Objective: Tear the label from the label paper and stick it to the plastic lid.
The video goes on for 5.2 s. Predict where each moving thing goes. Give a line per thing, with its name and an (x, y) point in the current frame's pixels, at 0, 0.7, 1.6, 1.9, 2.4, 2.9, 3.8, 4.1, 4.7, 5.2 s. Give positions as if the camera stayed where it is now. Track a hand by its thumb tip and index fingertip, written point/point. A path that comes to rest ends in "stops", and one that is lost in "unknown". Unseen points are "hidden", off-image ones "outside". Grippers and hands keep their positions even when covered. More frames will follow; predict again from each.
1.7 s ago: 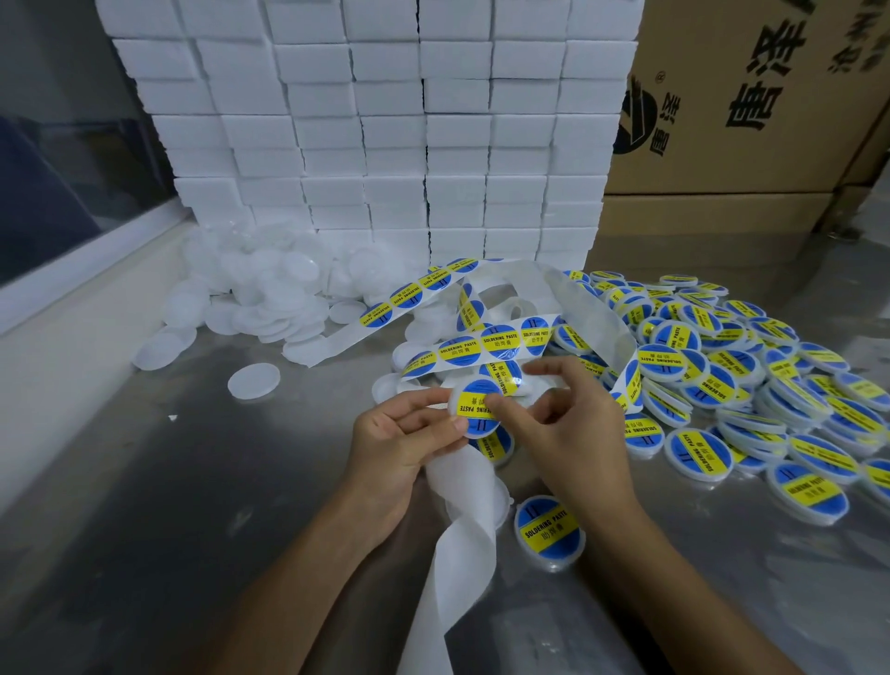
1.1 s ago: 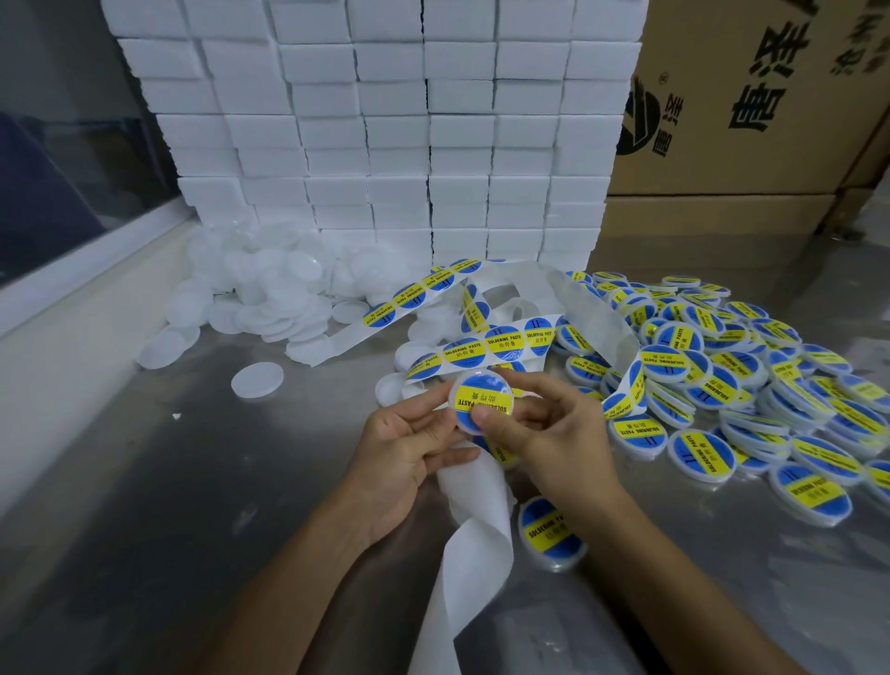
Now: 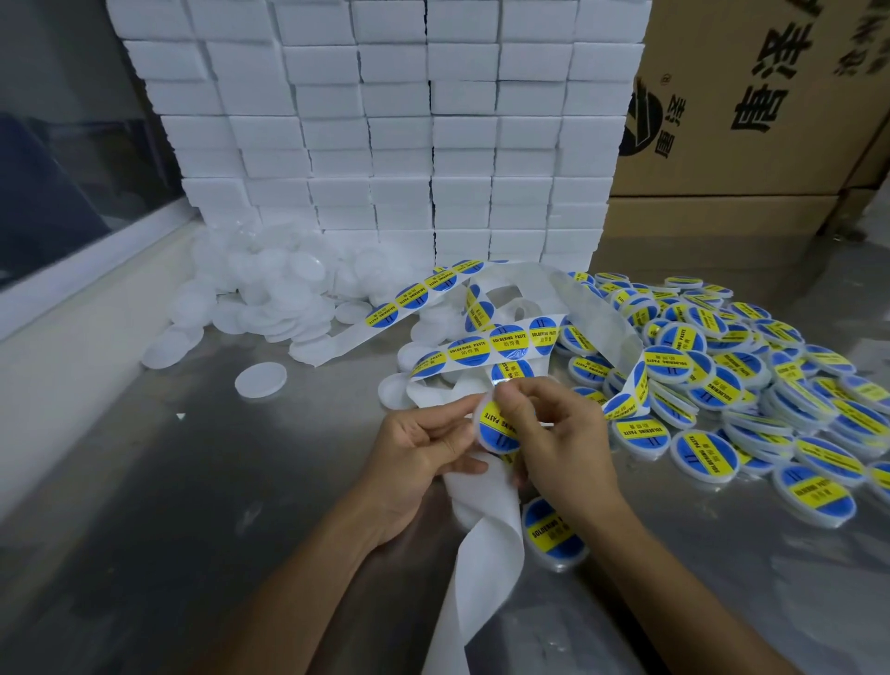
plastic lid with blue-yellow label: (501, 422) (493, 419) (483, 405) (528, 376) (677, 360) stops
long label paper strip: (484, 498) (480, 490) (474, 483) (468, 467) (459, 457) (441, 454) (486, 439) (515, 431) (452, 449) (460, 450)
round blue-yellow label: hidden hidden hidden hidden hidden hidden (562, 305) (525, 346) (448, 387) (463, 387)
left hand: (476, 428)/(489, 396) (464, 418)/(475, 401) (453, 405)/(463, 400) (458, 402)/(454, 404) (441, 429)/(437, 413) (423, 430)/(426, 402) (456, 397)/(492, 383) (493, 426)/(500, 393) (435, 414)/(441, 375) (448, 407)/(451, 367)
right hand: (498, 388)/(494, 401) (501, 391)/(502, 401) (468, 438)/(483, 371) (514, 393)/(533, 365) (670, 362)/(675, 366) (571, 372)/(572, 397) (501, 393)/(505, 389) (493, 397)/(479, 391) (503, 388)/(500, 400) (589, 348)/(570, 344)

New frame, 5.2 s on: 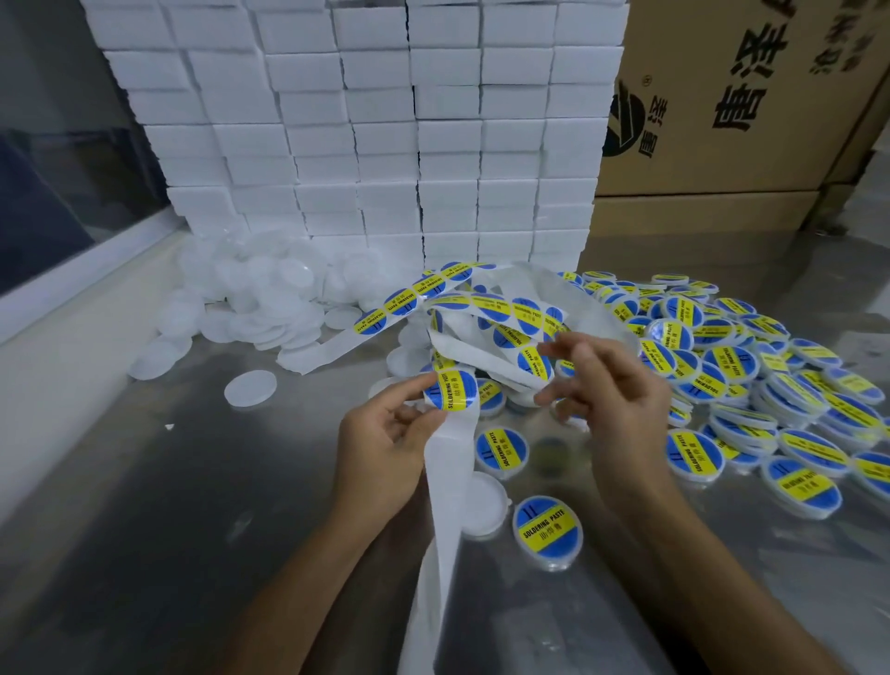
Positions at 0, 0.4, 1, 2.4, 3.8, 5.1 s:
long label paper strip: (449, 452) (470, 453) (461, 452) (488, 504) stops
round blue-yellow label: (452, 390) (457, 401) (482, 386) (545, 346) (503, 334) (468, 391)
white plastic lid: (250, 388) (250, 388) (250, 388) (290, 396) (469, 386) (467, 392)
round blue-yellow label: hidden (442, 364) (439, 360) (467, 453) stops
left hand: (438, 410)/(439, 370) (448, 404)/(450, 402) (444, 416)/(446, 386) (283, 408)/(286, 415) (444, 406)/(442, 382) (448, 405)/(443, 387)
right hand: (575, 348)/(555, 344) (479, 410)/(481, 396) (506, 385)/(502, 391) (563, 357)/(572, 335) (490, 398)/(513, 343) (495, 392)/(490, 381)

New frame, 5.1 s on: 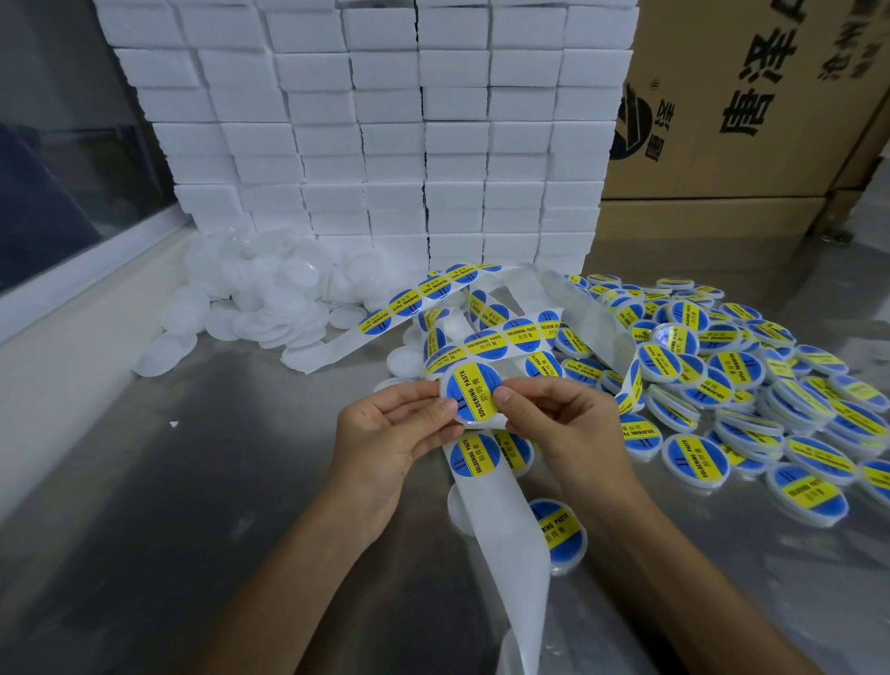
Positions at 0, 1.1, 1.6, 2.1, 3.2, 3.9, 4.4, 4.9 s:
long label paper strip: (495, 508) (495, 508) (495, 508) (495, 508) (499, 518) (481, 503) (476, 503) (482, 477)
round blue-yellow label: (474, 392) (478, 385) (492, 399) (500, 407) (606, 341) hidden hidden hidden
white plastic lid: (474, 394) (477, 385) (490, 399) (499, 407) (606, 343) hidden hidden hidden
round blue-yellow label: (474, 454) (474, 454) (474, 454) hidden (472, 465) (470, 448) (478, 453) (494, 431)
round blue-yellow label: (445, 383) (445, 383) (445, 383) (445, 383) (445, 398) (450, 390) (450, 399) (450, 407)
left hand: (454, 406)/(448, 389) (454, 399)/(479, 387) (469, 412)/(492, 394) (479, 417)/(500, 387) (504, 462)/(464, 428) (469, 437)/(443, 404) (471, 430)/(451, 406) (442, 411)/(441, 412)
right hand: (501, 394)/(496, 384) (464, 423)/(484, 357) (513, 384)/(501, 382) (513, 383)/(509, 403) (637, 341)/(635, 337) (593, 359)/(591, 356) (483, 419)/(476, 397) (512, 393)/(513, 394)

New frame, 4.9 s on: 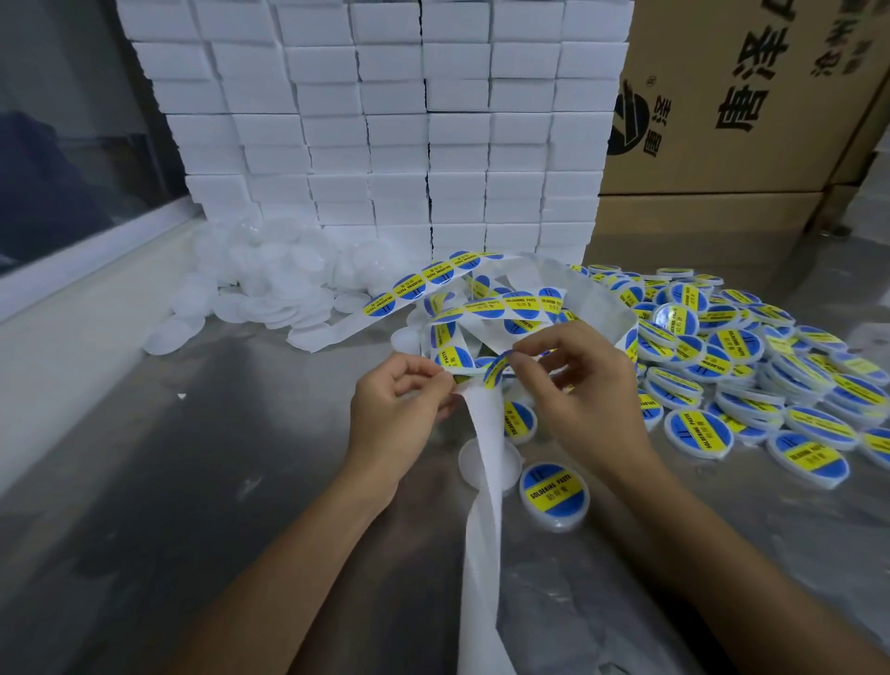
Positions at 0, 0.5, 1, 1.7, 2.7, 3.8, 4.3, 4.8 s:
round blue-yellow label: (496, 370) (532, 315) (539, 319) (539, 316) (544, 314) (537, 317) (531, 318) (520, 286)
white plastic lid: hidden hidden hidden hidden hidden (284, 343) (356, 342) (459, 340)
round blue-yellow label: (453, 360) (469, 402) stops
left hand: (445, 378)/(445, 376) (392, 389)/(398, 386) (372, 360)/(394, 334) (421, 372)/(404, 384) (324, 348)/(321, 327) (284, 346)/(281, 367) (337, 363)/(333, 365) (419, 325)/(439, 346)
right hand: (514, 354)/(515, 355) (554, 323)/(557, 309) (555, 324)/(560, 315) (557, 322)/(561, 313) (560, 320)/(564, 310) (556, 322)/(558, 314) (550, 328)/(550, 322) (492, 362)/(530, 300)

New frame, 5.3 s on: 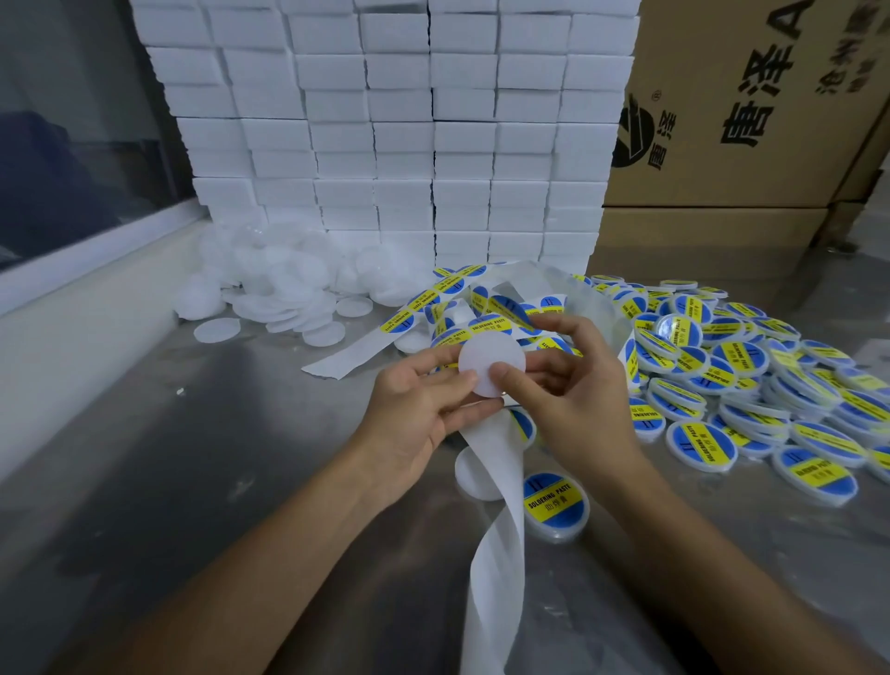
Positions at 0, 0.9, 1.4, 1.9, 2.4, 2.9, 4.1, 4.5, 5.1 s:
round blue-yellow label: (512, 312) (486, 362) (486, 364) (497, 364) (501, 349) (508, 355) (489, 365) (492, 369) (504, 366)
white plastic lid: (491, 363) (482, 363) (484, 364) (494, 364) (500, 349) (507, 355) (489, 366) (492, 370) (503, 366)
left hand: (471, 376)/(477, 352) (467, 371)/(472, 355) (469, 373)/(472, 359) (488, 383)/(476, 372) (479, 368)/(478, 359) (485, 375)/(485, 368) (458, 363)/(465, 351) (462, 363)/(470, 355) (477, 364)/(478, 352)
right hand: (496, 368)/(526, 324) (509, 360)/(511, 353) (509, 362)/(511, 355) (511, 359)/(515, 352) (487, 369)/(509, 327) (488, 370)/(516, 342) (494, 370)/(503, 346) (510, 362)/(507, 355) (483, 391)/(508, 328)

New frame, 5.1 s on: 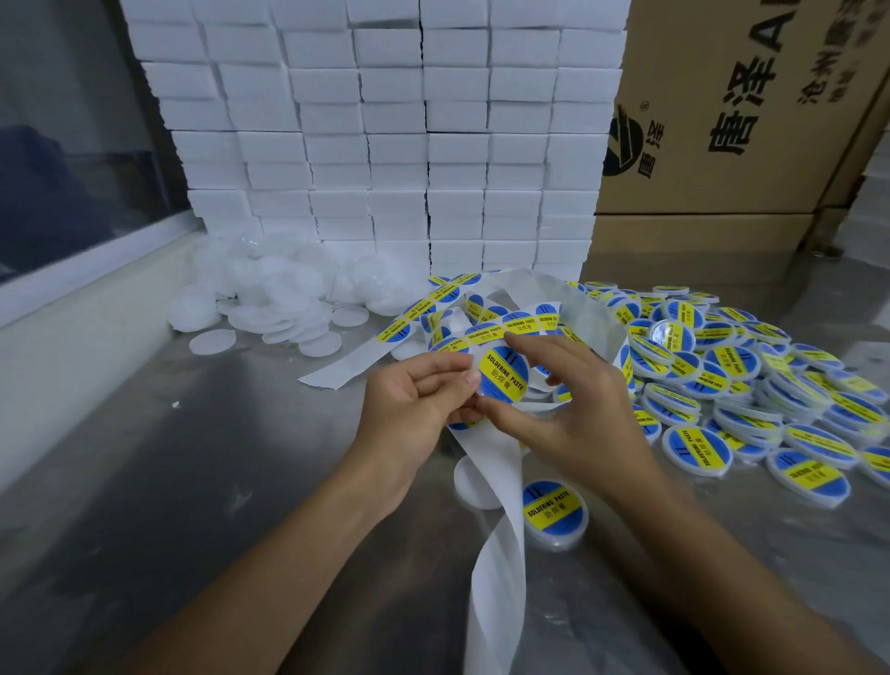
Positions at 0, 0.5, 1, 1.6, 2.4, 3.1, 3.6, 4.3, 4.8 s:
long label paper strip: (494, 457) (495, 456) (494, 455) (481, 454) (473, 421) (483, 431) (481, 437) (471, 423) (477, 432)
round blue-yellow label: (501, 374) (673, 342) (672, 343) hidden hidden hidden hidden hidden hidden
white plastic lid: (499, 374) (673, 342) (672, 343) hidden hidden hidden hidden hidden hidden
round blue-yellow label: hidden hidden (486, 406) (475, 394) (464, 344) (460, 364) (464, 377) (529, 338) (520, 329)
left hand: (474, 373)/(474, 361) (483, 413)/(450, 437) (500, 443)/(478, 402) (467, 446)/(475, 373) (466, 386)/(458, 309) (466, 382)/(472, 374) (478, 387)/(491, 382) (443, 381)/(404, 388) (325, 351)/(323, 344)
right hand: (480, 400)/(504, 337) (651, 327)/(670, 333) (671, 356)/(669, 355) (559, 346)/(561, 344) (518, 385)/(509, 379) (491, 372)/(489, 364) (489, 385)/(489, 386) (544, 341)/(543, 333) (537, 342)/(551, 312)

